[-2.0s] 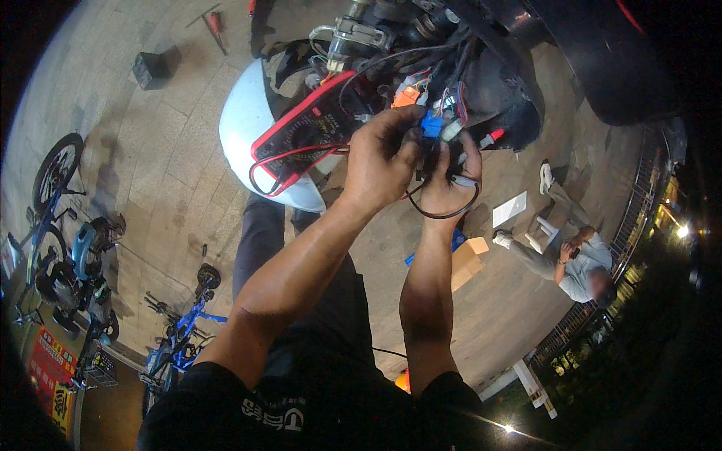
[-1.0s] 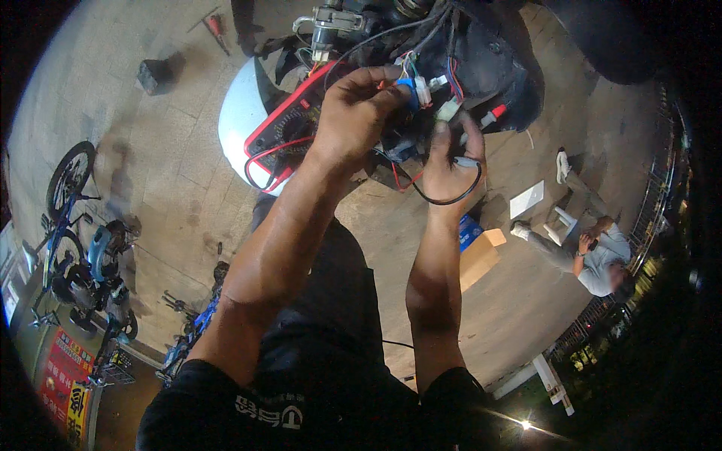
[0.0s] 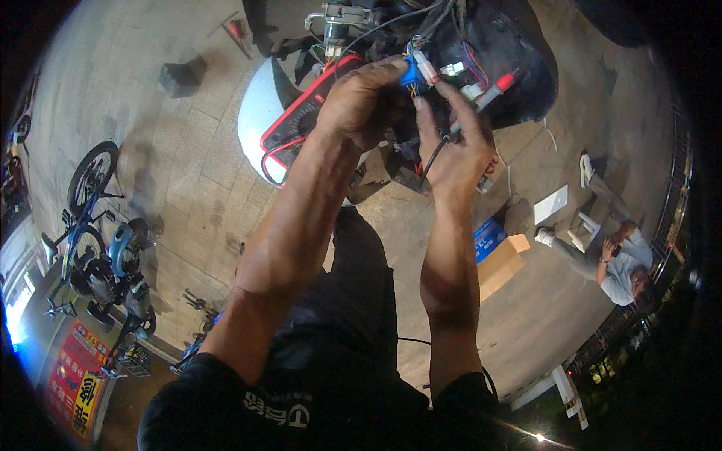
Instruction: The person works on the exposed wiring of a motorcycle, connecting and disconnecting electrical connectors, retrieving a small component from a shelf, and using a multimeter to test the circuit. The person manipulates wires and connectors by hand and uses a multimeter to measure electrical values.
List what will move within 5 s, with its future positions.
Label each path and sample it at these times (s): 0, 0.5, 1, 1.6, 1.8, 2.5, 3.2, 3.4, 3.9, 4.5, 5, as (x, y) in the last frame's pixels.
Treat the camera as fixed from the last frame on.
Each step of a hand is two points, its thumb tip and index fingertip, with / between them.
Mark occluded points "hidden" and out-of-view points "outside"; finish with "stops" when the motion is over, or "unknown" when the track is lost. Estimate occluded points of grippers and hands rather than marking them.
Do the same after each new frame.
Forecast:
red and grey test probe: (487, 97) (492, 76) (491, 83) (503, 136) (497, 113) (471, 115) (441, 131) (434, 127) (430, 121) (513, 226) (374, 256)
black and grey test probe: (455, 131) (464, 114) (466, 120) (493, 184) (493, 155) (482, 159) (462, 173) (459, 167) (454, 155) (498, 251) (419, 241)
large off-white wiring connector: (473, 91) (473, 91) (473, 91) (473, 91) (473, 91) (431, 97) (418, 85) (412, 82) (405, 80) (417, 89) (437, 100)
left hand: (397, 64)/(409, 66) (401, 63)/(409, 71) (403, 66)/(411, 66) (423, 129)/(431, 112) (424, 145)/(433, 124) (427, 109)/(417, 97) (388, 70)/(408, 81) (381, 70)/(400, 79) (377, 68)/(387, 75) (395, 84)/(397, 83) (397, 176)/(413, 178)
right hand: (419, 101)/(439, 85) (426, 87)/(443, 76) (437, 91)/(446, 77) (482, 151)/(508, 122) (473, 118)/(480, 106) (451, 125)/(452, 99) (443, 148)/(449, 127) (438, 144)/(442, 123) (434, 139)/(439, 118) (501, 210)/(515, 193) (391, 239)/(387, 240)

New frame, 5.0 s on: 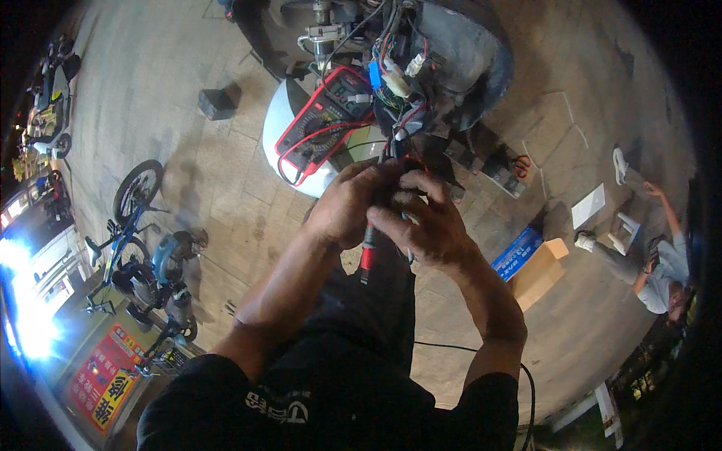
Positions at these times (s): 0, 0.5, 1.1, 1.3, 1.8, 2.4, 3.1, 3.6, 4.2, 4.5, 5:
red and grey test probe: (369, 239) (359, 224) (348, 207) (358, 182) (349, 86) (344, 59) (348, 66) (350, 71) (365, 88) (394, 132) (423, 127)
black and grey test probe: (407, 221) (491, 183) (465, 167) (455, 127) (440, 67) (418, 96) (405, 128) (407, 128) (434, 115) (416, 120) (416, 120)
large off-white wiring connector: (396, 85) (396, 85) (396, 85) (396, 85) (401, 83) (358, 89) (376, 97) (384, 101) (394, 92) stops
left hand: (382, 162)/(404, 165) (381, 184)/(390, 174) (386, 210)/(393, 195) (375, 175)/(395, 165) (378, 91)/(388, 84) (374, 51)/(377, 57) (375, 56)/(376, 75) (378, 64)/(379, 77) (395, 105)/(387, 102) (406, 147)/(412, 138) (374, 91)/(371, 85)
right hand: (385, 223)/(368, 216) (478, 200)/(476, 171) (463, 176)/(465, 162) (440, 125)/(449, 114) (421, 79)/(425, 74) (435, 109)/(445, 95) (422, 139)/(425, 124) (420, 136)/(421, 122) (448, 134)/(452, 118) (444, 143)/(455, 125) (414, 161)/(417, 142)

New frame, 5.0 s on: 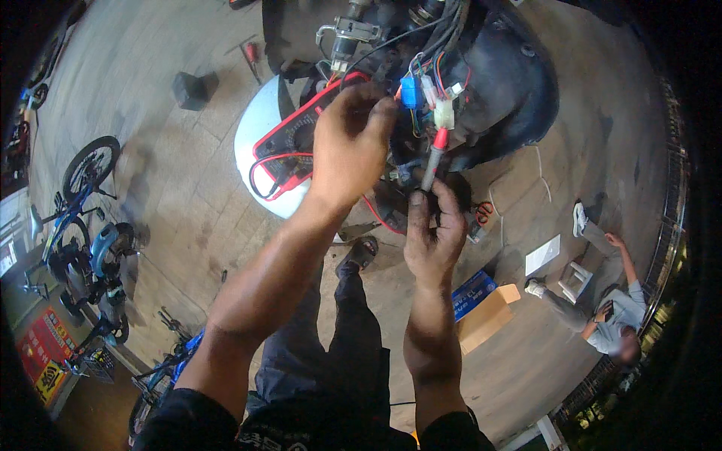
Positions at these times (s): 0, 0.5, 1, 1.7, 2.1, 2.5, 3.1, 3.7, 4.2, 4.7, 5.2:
red and grey test probe: (434, 161) (428, 148) (442, 144) (448, 148) (453, 162) (448, 151) (436, 153) (441, 157) stops
blue wiring connector: (412, 92) (411, 89) (417, 104) (433, 110) (425, 106) (417, 101) (419, 94) (423, 98) (426, 101) (427, 102) (430, 110)
left hand: (394, 108)/(386, 102) (419, 105)/(407, 92) (415, 102)/(414, 88) (423, 117)/(433, 100) (417, 111)/(428, 96) (415, 89)/(417, 91) (415, 79)/(417, 93) (419, 78)/(425, 91) (423, 84)/(423, 96) (424, 82)/(423, 95) (433, 88)/(428, 96)
right hand: (416, 197)/(423, 176) (421, 184)/(433, 148) (437, 178)/(449, 140) (447, 181)/(451, 149) (449, 191)/(449, 164) (443, 180)/(451, 150) (437, 183)/(441, 150) (444, 184)/(442, 152) (445, 181)/(441, 151) (447, 189)/(444, 157) (447, 189)/(448, 155)

